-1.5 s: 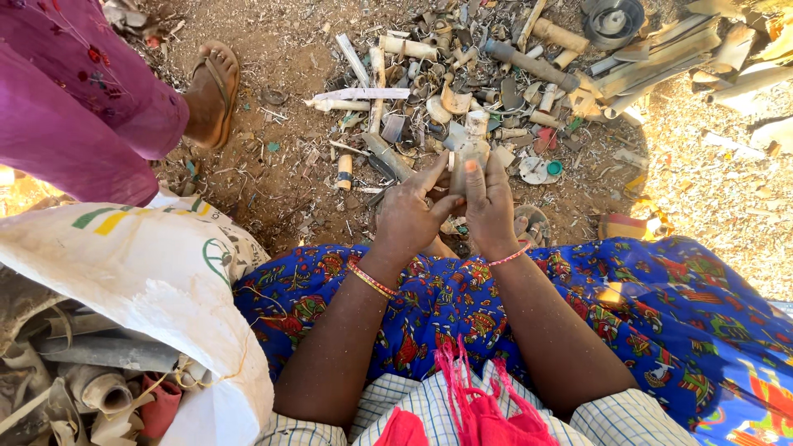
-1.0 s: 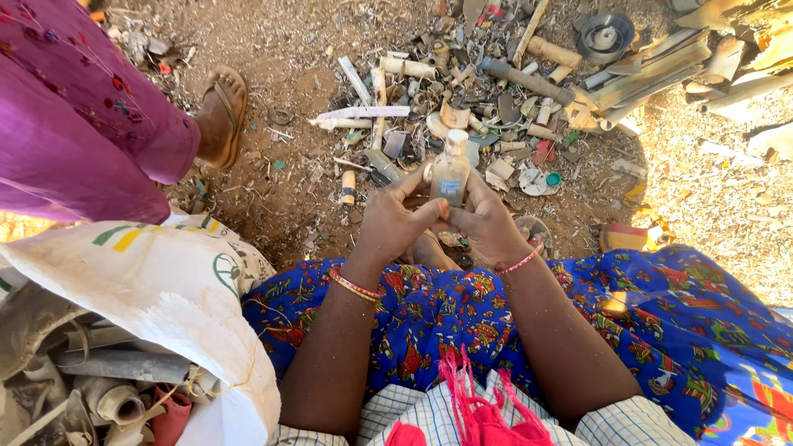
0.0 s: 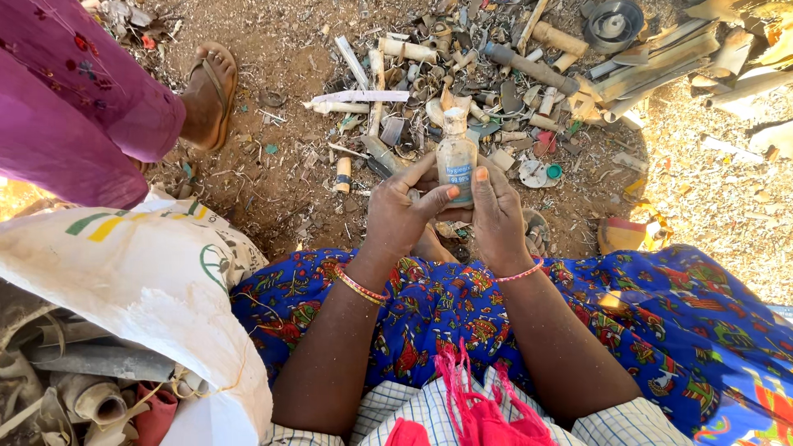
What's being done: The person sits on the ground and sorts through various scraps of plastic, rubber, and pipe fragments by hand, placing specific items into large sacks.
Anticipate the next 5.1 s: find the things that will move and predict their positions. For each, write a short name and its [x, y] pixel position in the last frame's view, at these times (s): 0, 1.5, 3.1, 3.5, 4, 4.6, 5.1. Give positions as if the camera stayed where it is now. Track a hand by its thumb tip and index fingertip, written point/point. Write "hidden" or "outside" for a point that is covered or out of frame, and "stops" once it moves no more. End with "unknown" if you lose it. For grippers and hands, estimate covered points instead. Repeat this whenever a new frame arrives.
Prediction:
small clear plastic bottle: [456, 161] [447, 164] [415, 120] [354, 92] outside outside hidden
left hand: [460, 191]/[441, 150] [429, 170]/[437, 167] [246, 305]/[219, 269] [92, 360]/outside [97, 356]/[39, 350] [93, 348]/[39, 340] [96, 353]/[46, 344]
right hand: [483, 170]/[460, 157] [439, 205]/[464, 158] [409, 152]/[402, 129] [322, 152]/[304, 112] unknown

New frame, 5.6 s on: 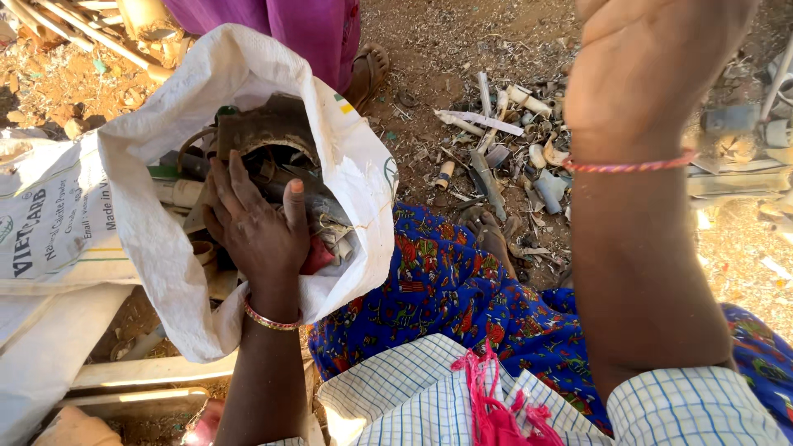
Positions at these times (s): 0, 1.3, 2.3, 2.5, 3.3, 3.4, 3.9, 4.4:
short grey pipe piece: [551, 192] [571, 180] [564, 199] [574, 196] [579, 175] [580, 180] [586, 192] [583, 150]
handful of brownish plastic scraps: hidden hidden hidden hidden hidden hidden [616, 185] [605, 160]
left hand: [297, 183]/[235, 157] [588, 214]/[587, 185] [564, 211]/[548, 192] [567, 211]/[551, 184] [573, 194]/[564, 172] [574, 197]/[564, 176] [603, 196]/[571, 179] [598, 151]/[595, 147]
right hand: outside [557, 207]/[561, 198] [565, 220]/[559, 210] [569, 217]/[561, 196] [573, 229]/[576, 211] [570, 225]/[574, 214] [619, 178]/[608, 169] [595, 165]/[589, 158]

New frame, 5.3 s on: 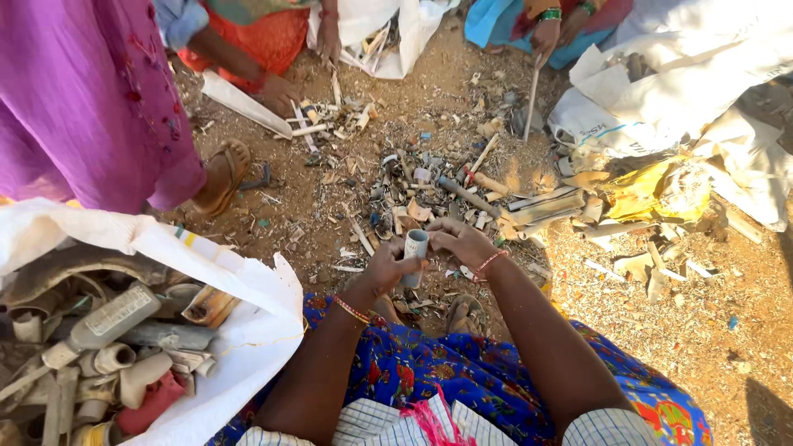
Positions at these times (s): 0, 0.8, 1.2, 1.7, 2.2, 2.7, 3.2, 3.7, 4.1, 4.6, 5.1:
short grey pipe piece: [414, 256] [388, 256] [332, 278] [178, 329] outside hidden hidden hidden hidden hidden hidden
handful of brownish plastic scraps: [436, 238] [421, 247] [371, 276] [323, 320] [415, 274] [378, 248] [388, 242] [397, 257] [401, 257] [396, 263] [410, 265]
left hand: [424, 263]/[426, 252] [410, 259]/[409, 255] [370, 308]/[333, 274] [55, 400]/outside [429, 304]/[408, 261] [385, 251]/[380, 242] [395, 242]/[389, 237] [404, 258]/[397, 254] [409, 258]/[396, 251] [406, 256]/[396, 257] [413, 265]/[409, 264]
right hand: [432, 235]/[426, 233] [425, 251]/[423, 244] [374, 278]/[368, 258] [317, 312]/[298, 291] [441, 246]/[398, 250] [431, 288]/[432, 281] [392, 290]/[393, 277] [452, 275]/[447, 267] [424, 282]/[422, 275] [436, 265]/[426, 261] [447, 284]/[444, 274]

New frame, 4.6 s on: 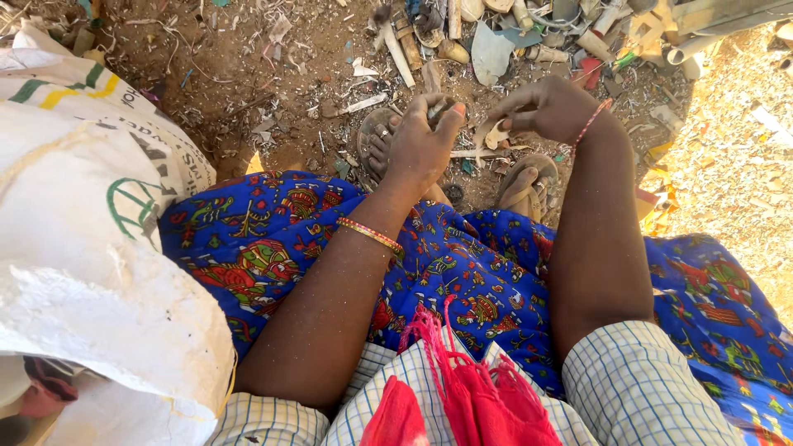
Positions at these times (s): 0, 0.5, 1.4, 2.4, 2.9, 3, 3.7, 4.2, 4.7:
handful of brownish plastic scraps: [439, 113] [462, 119] [416, 68] [436, 79] [429, 93] [410, 94] [464, 127] [465, 126] [445, 115]
white plastic piece with green cap: [562, 125] [562, 125] [562, 125] [562, 125] [562, 125] [562, 125] [562, 125] [565, 102] [498, 123]
left hand: [461, 107]/[441, 97] [467, 124]/[460, 114] [433, 67]/[429, 62] [451, 90]/[451, 76] [447, 97]/[449, 100] [430, 97]/[430, 100] [474, 143]/[457, 139] [476, 137]/[468, 138] [462, 104]/[457, 95]
right hand: [501, 125]/[487, 113] [501, 138]/[499, 122] [411, 97]/[413, 86] [581, 143]/[587, 133] [766, 382]/[781, 370] [771, 376]/outside [573, 150]/[598, 111] [571, 105]/[589, 79] [528, 123]/[508, 112]

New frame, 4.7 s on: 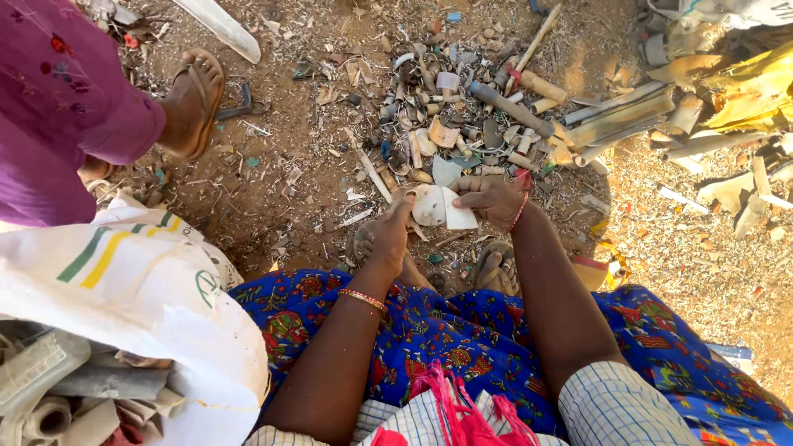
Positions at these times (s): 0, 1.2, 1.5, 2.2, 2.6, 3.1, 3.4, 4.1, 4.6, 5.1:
handful of brownish plastic scraps: [399, 208] [398, 199] [393, 201] [384, 202] [383, 200] [384, 201] [386, 196] stops
white plastic piece with green cap: [442, 207] [435, 197] [425, 209] [412, 201] [409, 202] [411, 202] [410, 197] stops
left hand: [408, 198]/[406, 193] [420, 190]/[422, 185] [421, 193]/[417, 187] [416, 195]/[401, 188] [413, 193]/[391, 186] [417, 195]/[393, 186] [415, 194]/[396, 183] [420, 193]/[402, 185] stops
right hand: [458, 202]/[444, 197] [439, 231]/[426, 171] [444, 233]/[431, 193] [443, 203]/[432, 174] [452, 243]/[451, 234] [441, 246]/[442, 244] [467, 267]/[459, 234] [437, 280]/[428, 268] [447, 246]/[448, 231] [404, 251]/[402, 223]

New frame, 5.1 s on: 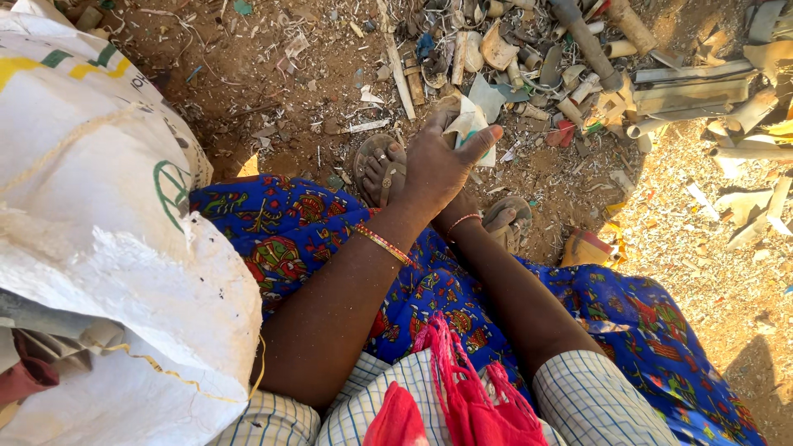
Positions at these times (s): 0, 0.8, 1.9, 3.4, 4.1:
long broken half-pipe piece: [691, 94] [691, 94] [691, 94] [691, 94] [656, 84]
left hand: [499, 134]/[470, 119] [501, 132]/[470, 113] [499, 150]/[463, 116] [506, 142]/[477, 134] [506, 143]/[477, 135]
right hand: [419, 189]/[427, 155] [468, 208]/[460, 193] [707, 286]/[715, 263] [640, 130]/[631, 141] [625, 131]/[635, 130]

